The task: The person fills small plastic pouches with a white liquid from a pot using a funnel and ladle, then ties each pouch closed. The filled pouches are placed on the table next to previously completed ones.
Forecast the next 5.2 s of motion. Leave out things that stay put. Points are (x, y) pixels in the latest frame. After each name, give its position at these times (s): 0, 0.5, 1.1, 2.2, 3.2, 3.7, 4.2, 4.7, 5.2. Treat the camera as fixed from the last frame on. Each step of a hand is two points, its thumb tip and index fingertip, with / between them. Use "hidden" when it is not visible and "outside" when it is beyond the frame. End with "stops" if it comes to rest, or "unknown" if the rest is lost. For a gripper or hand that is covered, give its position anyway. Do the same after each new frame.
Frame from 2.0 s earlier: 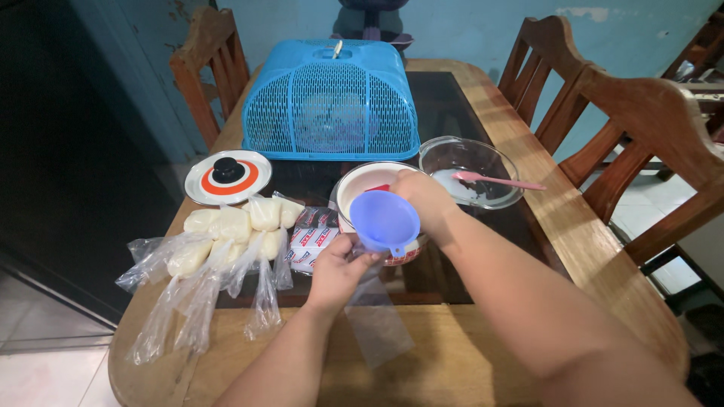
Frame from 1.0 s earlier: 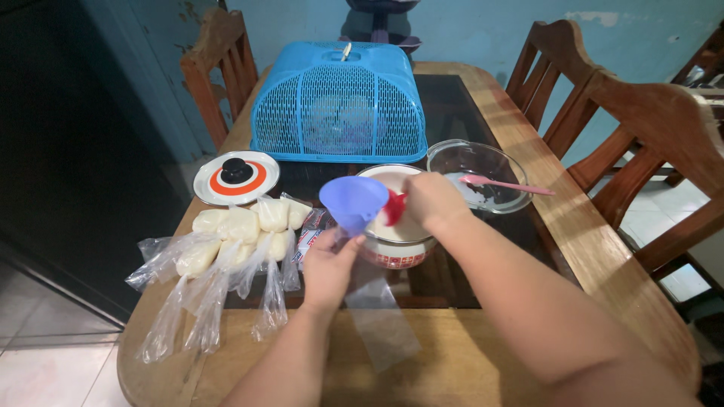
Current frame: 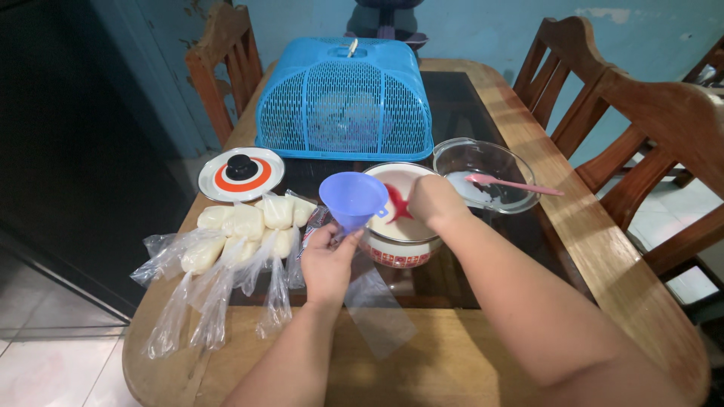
purple plastic funnel: (353, 199) (347, 197) (370, 202) (383, 191) (385, 148) (358, 154) (352, 156) (348, 150) (386, 140)
red measuring scoop: (395, 205) (391, 216) (417, 163) (399, 167) (398, 120) (412, 165) (397, 208) (402, 165) (424, 74)
clear plastic pouch: (374, 303) (376, 304) (376, 304) (372, 284) (381, 249) (367, 256) (358, 259) (359, 254) (370, 247)
left hand: (358, 233)/(350, 230) (356, 232)/(349, 225) (367, 238)/(361, 230) (383, 222)/(369, 213) (394, 186)/(389, 176) (370, 202)/(364, 197) (364, 205)/(357, 197) (361, 199)/(351, 193) (385, 194)/(376, 186)
right hand: (414, 201)/(417, 200) (419, 205)/(413, 206) (465, 166)/(455, 167) (454, 164)/(448, 161) (472, 142)/(459, 129) (453, 167)/(447, 162) (418, 197)/(419, 191) (452, 153)/(451, 154) (518, 52)/(512, 53)

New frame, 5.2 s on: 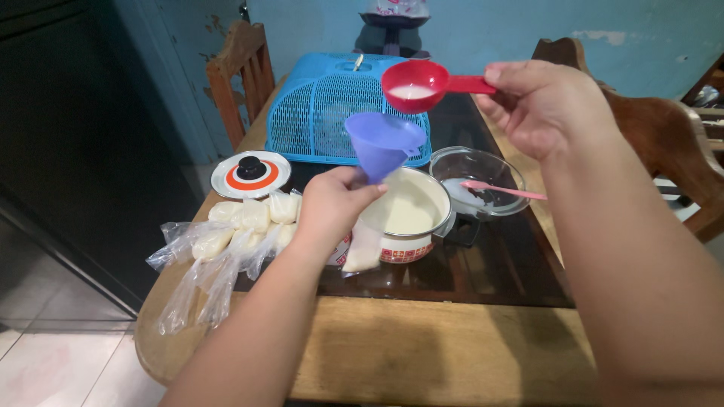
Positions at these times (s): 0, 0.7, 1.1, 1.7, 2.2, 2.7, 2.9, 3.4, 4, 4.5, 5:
purple plastic funnel: (384, 142) (396, 151) (391, 157) (381, 157) (369, 155) (360, 155) (366, 155) (393, 151) stops
red measuring scoop: (419, 86) (405, 112) (396, 132) (422, 91) (404, 210) (403, 182) (421, 135) (411, 100) (396, 128) (407, 119) (473, 188)
clear plastic pouch: (366, 237) (379, 239) (385, 240) (372, 248) (369, 250) (364, 252) (365, 253) (371, 247) stops
left hand: (381, 189)/(374, 184) (394, 188)/(387, 182) (396, 191)/(391, 183) (383, 200)/(376, 194) (376, 199)/(373, 193) (362, 199)/(356, 195) (368, 198)/(362, 194) (390, 195)/(384, 188) (390, 193)/(386, 188) (389, 196)/(386, 190) (386, 199)/(385, 191)
right hand: (499, 69)/(494, 69) (481, 103)/(484, 95) (464, 149)/(467, 145) (495, 112)/(503, 106) (416, 205)/(415, 200) (445, 169)/(447, 167) (475, 127)/(480, 125) (492, 87)/(496, 83) (467, 135)/(474, 132) (479, 134)/(494, 129) (498, 199)/(494, 197)

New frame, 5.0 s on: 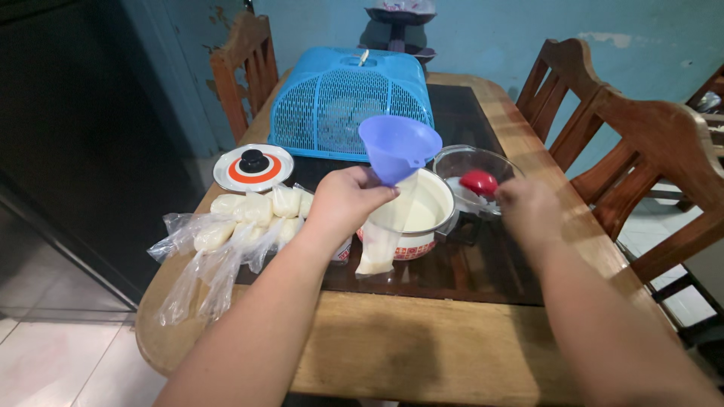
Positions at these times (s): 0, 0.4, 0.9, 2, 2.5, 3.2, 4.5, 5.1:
purple plastic funnel: (398, 147) (398, 148) (404, 150) (491, 116) (466, 180) (461, 170) stops
clear plastic pouch: (379, 240) (379, 240) (378, 242) (379, 239) (377, 238) (395, 235) (423, 241) (414, 242)
left hand: (393, 191)/(392, 183) (394, 193)/(393, 185) (399, 196)/(393, 193) (389, 185)/(393, 178) (389, 187)/(396, 180) (416, 174)/(410, 159) (428, 223)/(438, 218) (409, 222)/(419, 221)
right hand: (505, 195)/(500, 193) (496, 212)/(493, 211) (432, 183)/(429, 149) (493, 146)/(497, 140) (471, 199)/(473, 189) (403, 183)/(396, 175) (415, 145)/(406, 166) (411, 175)/(401, 149)

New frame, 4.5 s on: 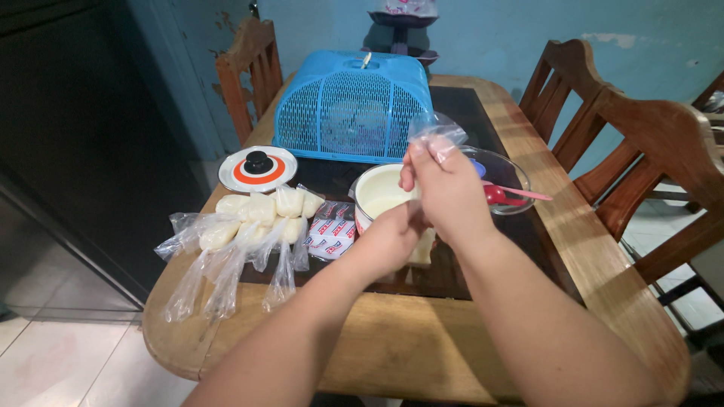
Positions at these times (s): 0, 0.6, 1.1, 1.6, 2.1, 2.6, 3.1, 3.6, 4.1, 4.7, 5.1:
clear plastic pouch: (423, 237) (414, 239) (419, 216) (424, 224) (419, 227) (409, 225) (408, 224) (414, 227) stops
left hand: (428, 219)/(438, 215) (409, 219)/(420, 219) (423, 221)/(429, 212) (426, 222)/(432, 211) (417, 208)/(421, 219) (409, 197)/(420, 209) (403, 198)/(412, 208) (412, 202)/(420, 211) (402, 203)/(409, 215) (404, 207)/(413, 217) (405, 210)/(412, 215)
right hand: (415, 143)/(406, 163) (411, 172)/(401, 147) (416, 201)/(402, 196) (426, 194)/(412, 205) (425, 193)/(406, 187) (418, 232)/(389, 239) (417, 239)/(426, 214) (436, 226)/(400, 222) (404, 250)/(429, 236) (419, 244)/(412, 225) (435, 230)/(396, 232)

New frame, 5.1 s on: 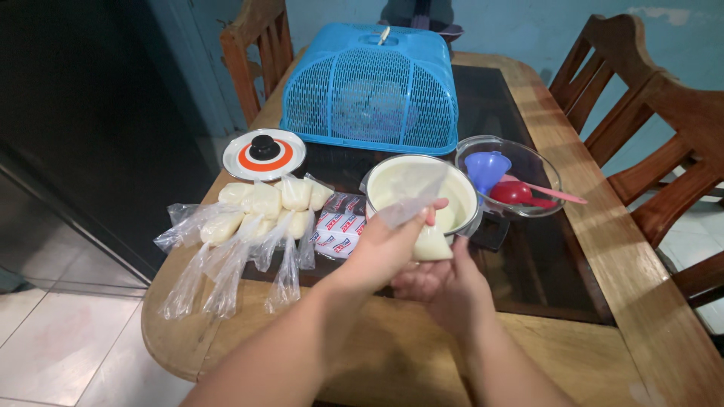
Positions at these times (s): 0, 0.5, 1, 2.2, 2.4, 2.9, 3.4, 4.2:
clear plastic pouch: (430, 239) (433, 242) (456, 235) (487, 273) (444, 272) (426, 282) (433, 277) (429, 270)
left hand: (424, 214)/(433, 220) (428, 230)/(435, 221) (437, 261)/(451, 265) (477, 251)/(482, 253) (442, 261)/(442, 254) (427, 278)/(428, 277) (428, 279)/(434, 274) (418, 278)/(427, 269)
right hand: (458, 240)/(413, 240) (412, 261)/(446, 241) (420, 313)/(394, 302) (446, 288)/(433, 270) (419, 305)/(409, 307) (446, 271)/(442, 277) (440, 257)/(439, 250) (436, 270)/(448, 262)

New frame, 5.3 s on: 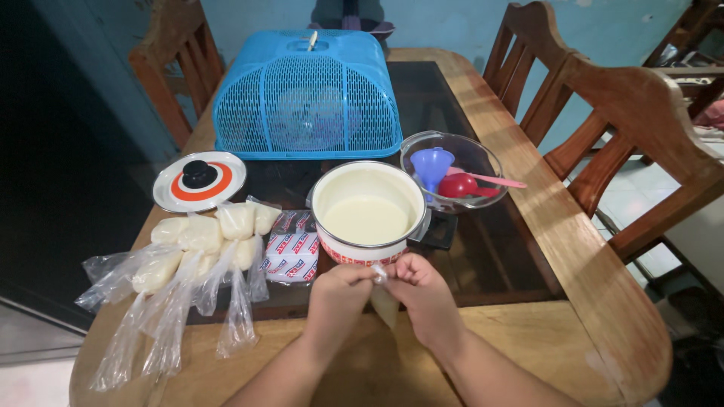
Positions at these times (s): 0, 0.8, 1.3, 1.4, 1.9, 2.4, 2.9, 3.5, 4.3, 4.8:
clear plastic pouch: (384, 297) (379, 291) (386, 295) (385, 294) (392, 301) (390, 301) (392, 304) (391, 302) (398, 313) (404, 306)
left hand: (368, 279)/(372, 272) (369, 281)/(374, 278) (371, 280)/(378, 275) (372, 282)/(379, 280) (383, 284)/(381, 280) (392, 288)/(389, 278) (395, 288)/(390, 285) (382, 285)/(390, 287) (388, 299)/(396, 300) (395, 303)/(402, 304)
right hand: (387, 283)/(398, 276) (382, 285)/(385, 276) (396, 280)/(393, 274) (399, 288)/(391, 278) (395, 275)/(400, 279) (395, 272)/(399, 277) (391, 275)/(400, 279) (393, 271)/(393, 278) (423, 269)/(415, 291) (441, 267)/(434, 281)

